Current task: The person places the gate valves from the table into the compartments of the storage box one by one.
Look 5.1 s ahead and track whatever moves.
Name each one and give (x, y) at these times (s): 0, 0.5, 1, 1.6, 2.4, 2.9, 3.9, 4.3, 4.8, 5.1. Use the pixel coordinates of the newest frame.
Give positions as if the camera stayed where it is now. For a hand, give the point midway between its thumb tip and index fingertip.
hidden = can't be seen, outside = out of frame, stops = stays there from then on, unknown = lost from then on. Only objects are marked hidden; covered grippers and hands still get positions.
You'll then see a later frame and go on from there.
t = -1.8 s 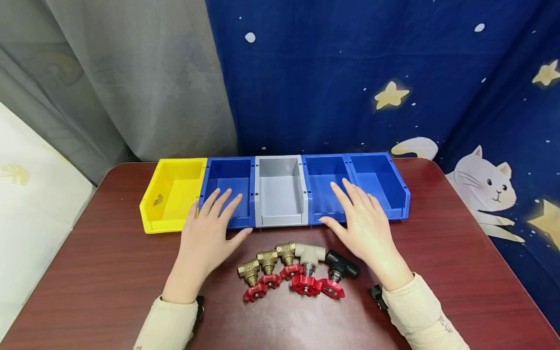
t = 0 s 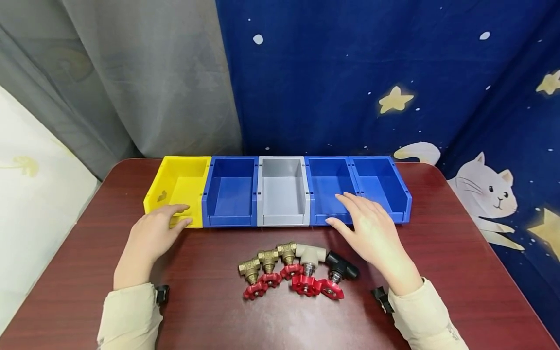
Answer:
black gate valve with red handwheel: (337, 275) (337, 275) (337, 275) (337, 275) (333, 276) (334, 276) (355, 257) (371, 239) (383, 220) (387, 211)
right hand: (328, 209) (328, 217) (325, 230) (324, 263) (320, 275) (321, 271) (341, 254) (356, 235) (369, 217) (374, 210)

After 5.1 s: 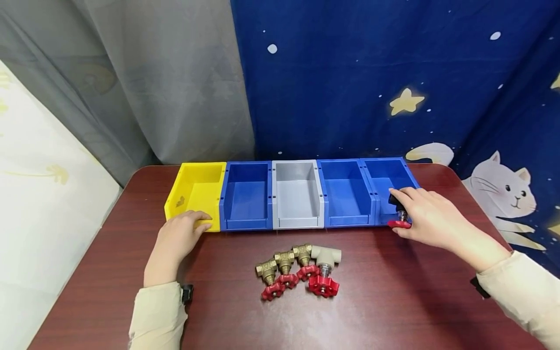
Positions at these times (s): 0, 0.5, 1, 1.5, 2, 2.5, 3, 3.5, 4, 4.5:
black gate valve with red handwheel: (402, 211) (403, 199) (399, 191) (388, 188) (385, 190) (383, 196) (383, 196) (383, 196) stops
right hand: (388, 210) (392, 198) (387, 190) (378, 188) (375, 190) (374, 195) (372, 195) (373, 196) stops

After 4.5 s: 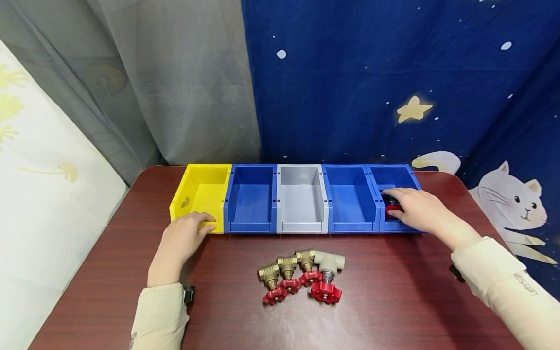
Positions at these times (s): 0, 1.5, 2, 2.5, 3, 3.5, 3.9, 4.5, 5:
right hand: (382, 202) (360, 240) (340, 261) (325, 271) (316, 276) (307, 277) (308, 278) (311, 275) (313, 276)

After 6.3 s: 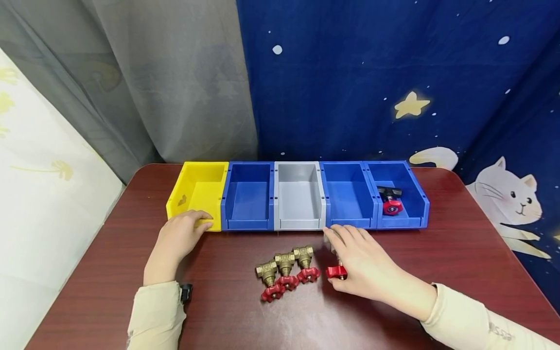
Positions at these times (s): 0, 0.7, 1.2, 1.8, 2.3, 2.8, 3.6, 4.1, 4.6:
white gate valve with red handwheel: (338, 260) (352, 232) (352, 214) (349, 201) (346, 196) (339, 196) stops
right hand: (322, 255) (336, 229) (337, 212) (335, 200) (333, 195) (329, 196) stops

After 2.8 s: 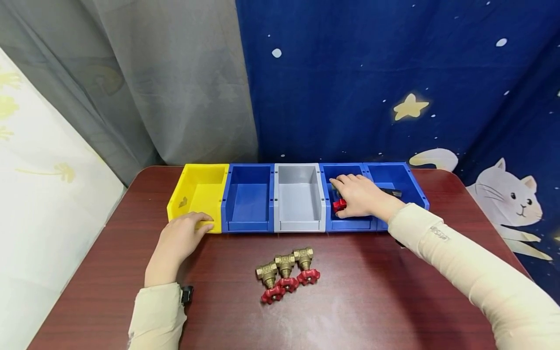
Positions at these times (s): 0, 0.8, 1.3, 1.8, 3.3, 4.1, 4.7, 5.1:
right hand: (328, 197) (327, 200) (327, 200) (328, 200) (328, 213) (309, 239) (297, 259) (293, 266)

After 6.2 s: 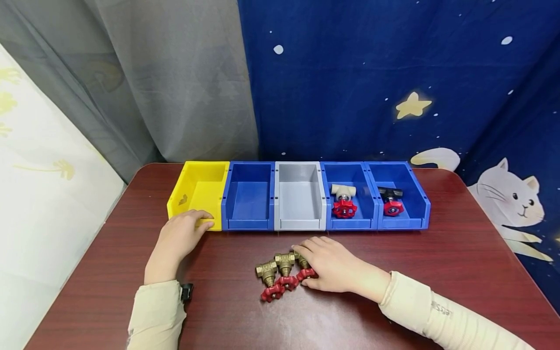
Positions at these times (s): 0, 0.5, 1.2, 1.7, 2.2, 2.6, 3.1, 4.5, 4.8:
brass gate valve with red handwheel: (304, 263) (305, 263) (309, 256) (309, 241) (310, 216) (307, 203) (302, 195) (293, 202) (293, 202)
right hand: (292, 266) (294, 265) (296, 257) (296, 240) (298, 217) (295, 204) (291, 195) (286, 204) (287, 205)

